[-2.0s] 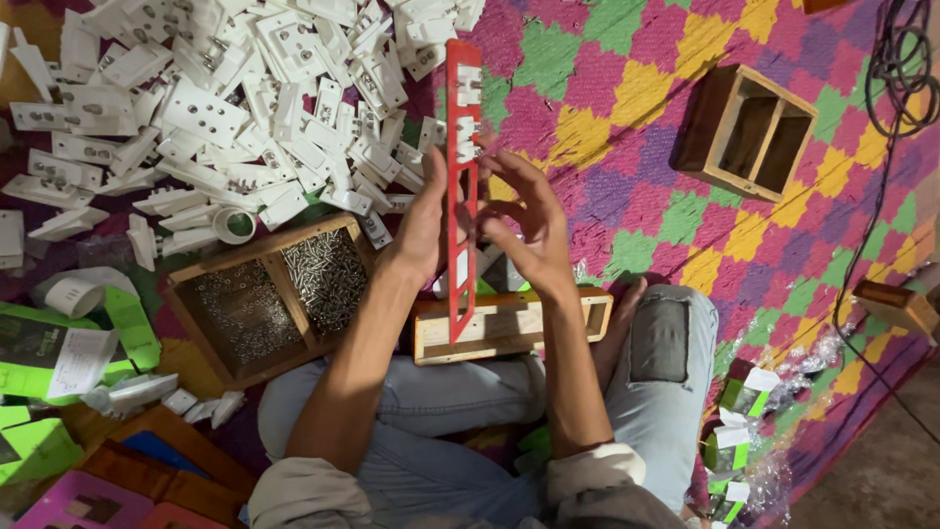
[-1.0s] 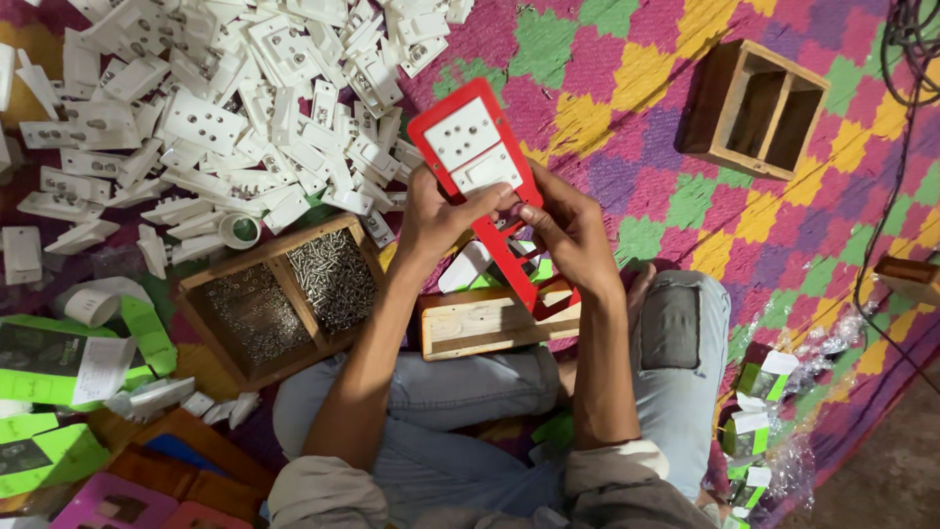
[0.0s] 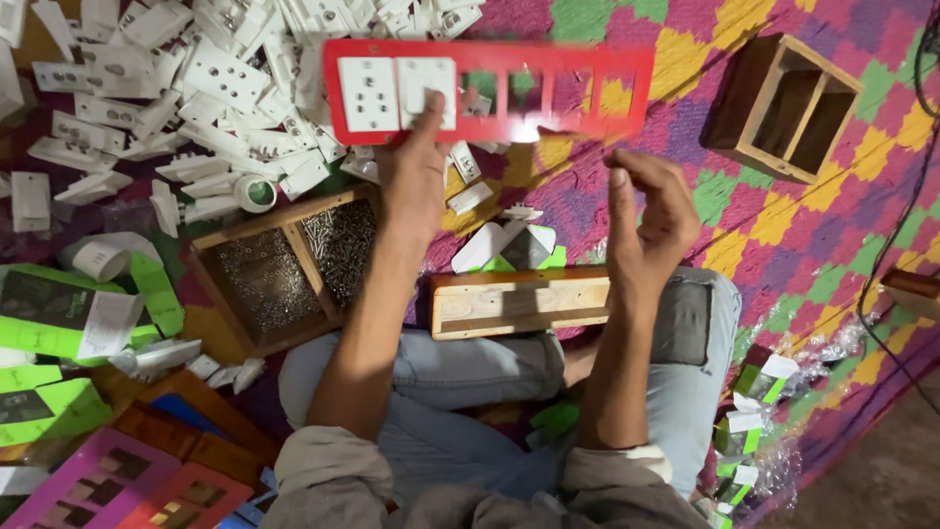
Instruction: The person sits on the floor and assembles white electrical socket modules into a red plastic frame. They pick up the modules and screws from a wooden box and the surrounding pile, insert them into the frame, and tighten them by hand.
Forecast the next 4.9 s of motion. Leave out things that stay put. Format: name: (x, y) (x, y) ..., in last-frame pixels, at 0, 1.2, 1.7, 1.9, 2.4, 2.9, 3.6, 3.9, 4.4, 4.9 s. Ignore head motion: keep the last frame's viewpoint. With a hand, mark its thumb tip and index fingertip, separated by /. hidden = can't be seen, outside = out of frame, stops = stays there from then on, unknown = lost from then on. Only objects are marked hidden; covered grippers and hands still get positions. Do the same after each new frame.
red plastic switchboard frame: (488, 93) (489, 152) (502, 133) (503, 124) (502, 130) (484, 141) (486, 145) (523, 144) (530, 169) (547, 195)
white socket module: hidden hidden hidden hidden (564, 88) (517, 132) (508, 147) (532, 146) (534, 169) (553, 195)
left hand: (436, 102)/(434, 77) (437, 116)/(429, 93) (446, 93)/(448, 80) (455, 90)/(456, 76) (463, 105)/(463, 87) (463, 110)/(465, 88) (491, 138)/(486, 110) (513, 158)/(497, 122) (539, 174)/(525, 149) (557, 201)/(549, 163)
right hand: (613, 170)/(619, 156) (553, 181)/(545, 183) unknown

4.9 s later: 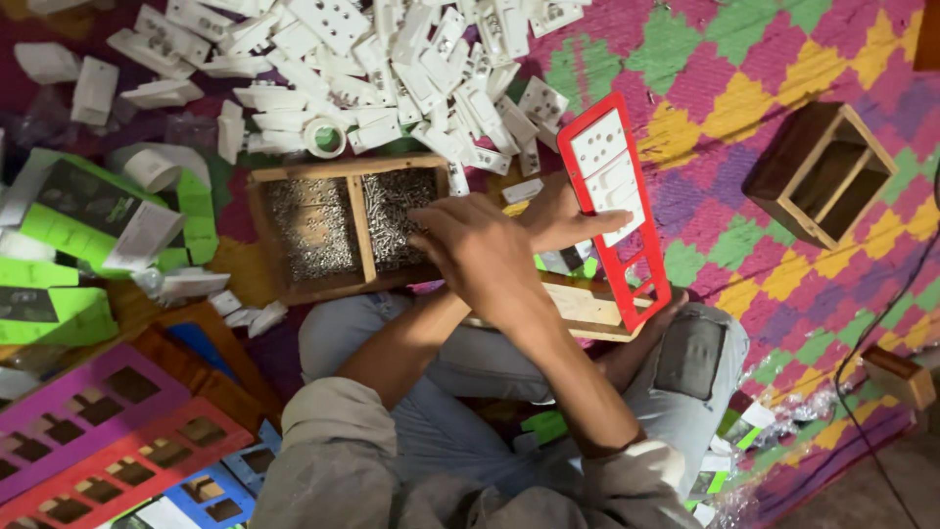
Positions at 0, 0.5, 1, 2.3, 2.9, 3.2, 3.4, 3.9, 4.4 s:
red plastic switchboard frame: (614, 213) (611, 207) (608, 205) (612, 203) (615, 212) (674, 343) (666, 435) outside outside
white socket module: (620, 215) (613, 213) (607, 213) (619, 219) (627, 228) (669, 334) (654, 424) outside outside
left hand: (623, 221)/(622, 183) (620, 218)/(618, 179) (601, 216)/(595, 193) (618, 219)/(620, 202) (625, 244)/(628, 221) (646, 316)/(618, 237) (616, 465)/(657, 423) outside outside
right hand: (416, 242)/(413, 213) (415, 229)/(411, 219) (551, 244)/(552, 234) (643, 217)/(648, 213) (645, 223)/(667, 221) (705, 328)/(712, 328) (681, 406)/(686, 406) outside outside

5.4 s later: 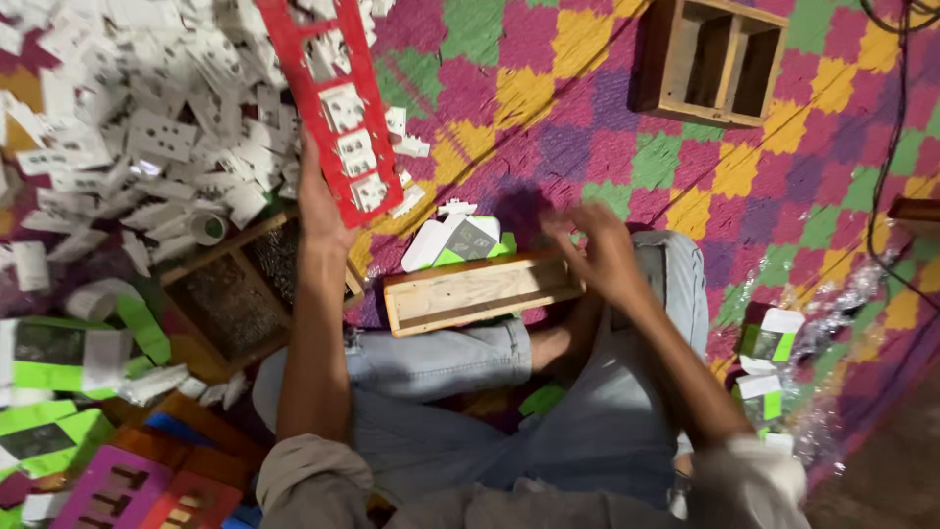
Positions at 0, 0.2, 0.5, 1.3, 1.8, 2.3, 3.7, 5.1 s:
red plastic switchboard frame: (333, 85) (326, 69) (337, 55) (326, 61) (331, 58) (328, 65) (320, 59) (345, 62)
white socket module: (342, 107) (337, 91) (347, 81) (337, 87) (341, 83) (337, 87) (330, 82) (352, 86)
left hand: (297, 132)/(352, 106) (290, 114)/(355, 91) (304, 103)/(359, 83) (296, 107)/(352, 85) (299, 106)/(357, 84) (293, 110)/(356, 91) (290, 106)/(354, 84) (308, 105)/(366, 99)
right hand: (555, 228)/(553, 214) (489, 59)/(488, 45) outside (454, 22)/(461, 17) (462, 2)/outside (461, 10)/outside (464, 89)/(467, 89) (376, 91)/(379, 75)

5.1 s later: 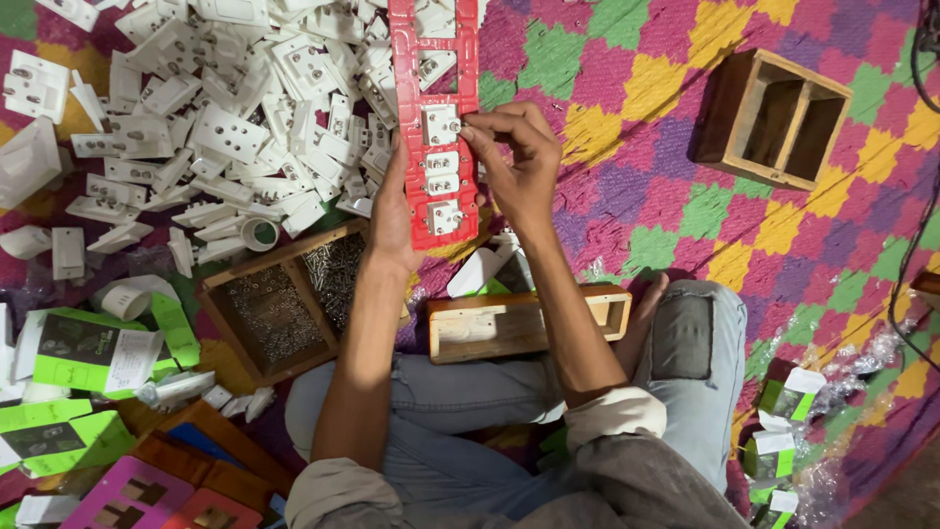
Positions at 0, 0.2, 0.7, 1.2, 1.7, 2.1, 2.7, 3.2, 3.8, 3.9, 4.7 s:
red plastic switchboard frame: (438, 100) (439, 101) (428, 98) (424, 94) (417, 85) (414, 96) (441, 116) (479, 137) (458, 146) stops
white socket module: (441, 125) (441, 125) (432, 121) (429, 119) (423, 117) (420, 119) (451, 157) (475, 173) (458, 180) stops
left hand: (393, 140)/(450, 138) (392, 140)/(452, 139) (386, 140)/(446, 133) (384, 139)/(442, 133) (380, 133)/(429, 126) (378, 132)/(426, 123) (452, 165)/(436, 132) (489, 172)/(465, 133) (466, 173)/(458, 155) stops
right hand: (466, 134)/(472, 118) (463, 133)/(475, 121) (459, 157)/(465, 129) (456, 159)/(463, 119) (453, 159)/(456, 117) (451, 154)/(453, 128) (478, 209)/(486, 158) (361, 278)/(345, 255) (328, 285)/(328, 278) (323, 284)/(320, 272) (426, 262)/(422, 254)

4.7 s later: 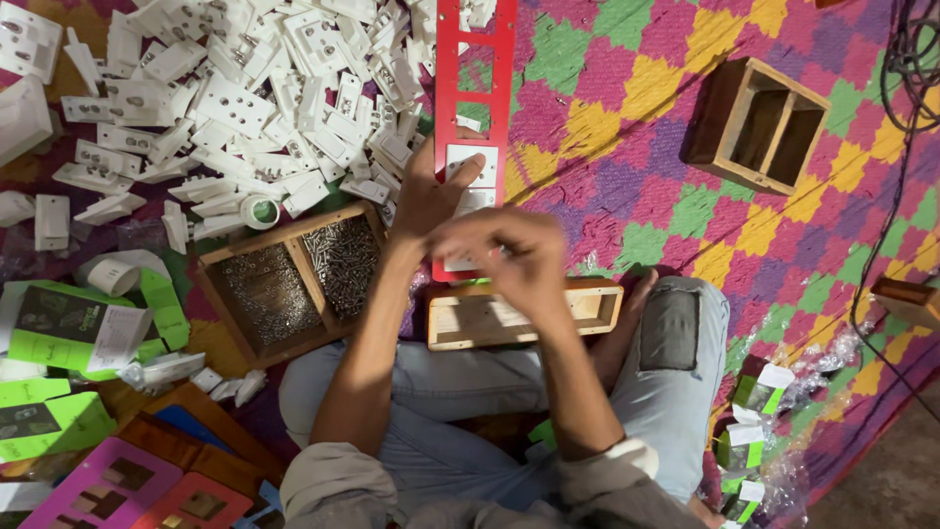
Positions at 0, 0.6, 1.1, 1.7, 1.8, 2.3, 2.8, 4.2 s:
red plastic switchboard frame: (473, 132) (475, 130) (463, 123) (519, 170) (530, 195) (547, 235) (361, 107) (458, 125)
white socket module: (472, 166) (473, 162) (463, 155) (526, 181) (537, 199) (545, 233) (373, 118) (459, 128)
left hand: (480, 161)/(475, 141) (482, 158)/(477, 140) (469, 149)/(462, 127) (537, 276)/(536, 168) (541, 279)/(552, 185) (547, 286)/(560, 214) (320, 153)/(393, 103) (415, 113)/(470, 102)
right hand: (450, 244)/(446, 236) (511, 161)/(513, 156) (512, 180)/(506, 149) (580, 241)/(573, 194) (610, 254)/(582, 206) (668, 198)/(610, 198) (547, 163)/(548, 148) (488, 138)/(488, 122)

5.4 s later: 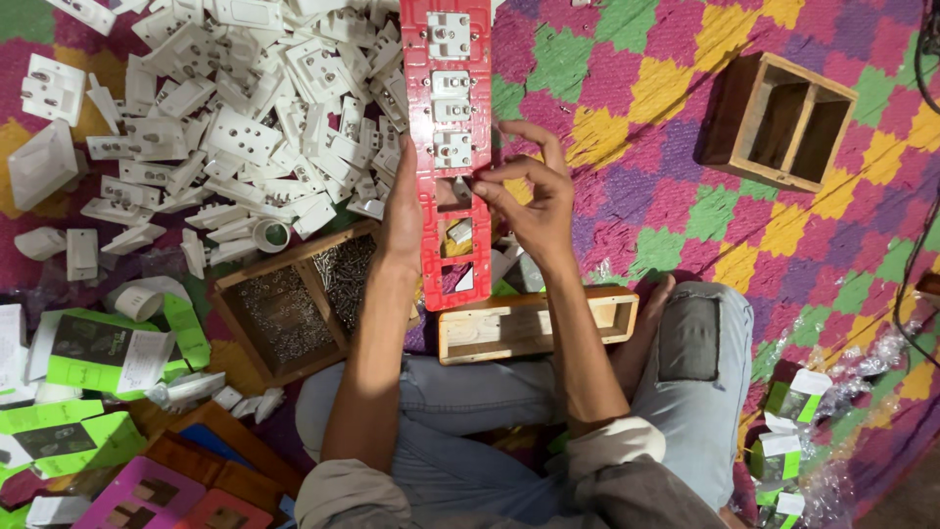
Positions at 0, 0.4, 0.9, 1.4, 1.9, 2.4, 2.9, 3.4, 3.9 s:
red plastic switchboard frame: (449, 148) (448, 147) (447, 148) (448, 148) (453, 148) (475, 139) (491, 175) (443, 168) (466, 202)
white socket module: (451, 150) (449, 148) (447, 150) (448, 149) (453, 151) (480, 152) (494, 181) (449, 167) (460, 187)
left hand: (401, 137)/(469, 132) (397, 138)/(464, 129) (400, 139)/(461, 125) (400, 139)/(461, 130) (403, 140)/(466, 133) (426, 163)/(470, 140) (485, 186)/(489, 168) (460, 164)/(450, 150) (465, 178)/(468, 174)
right hand: (472, 185)/(482, 166) (472, 188)/(481, 158) (470, 196)/(484, 163) (470, 197)/(487, 158) (471, 198)/(493, 165) (470, 229)/(494, 152) (507, 210)/(513, 156) (528, 167)/(531, 159) (392, 73)/(365, 38)

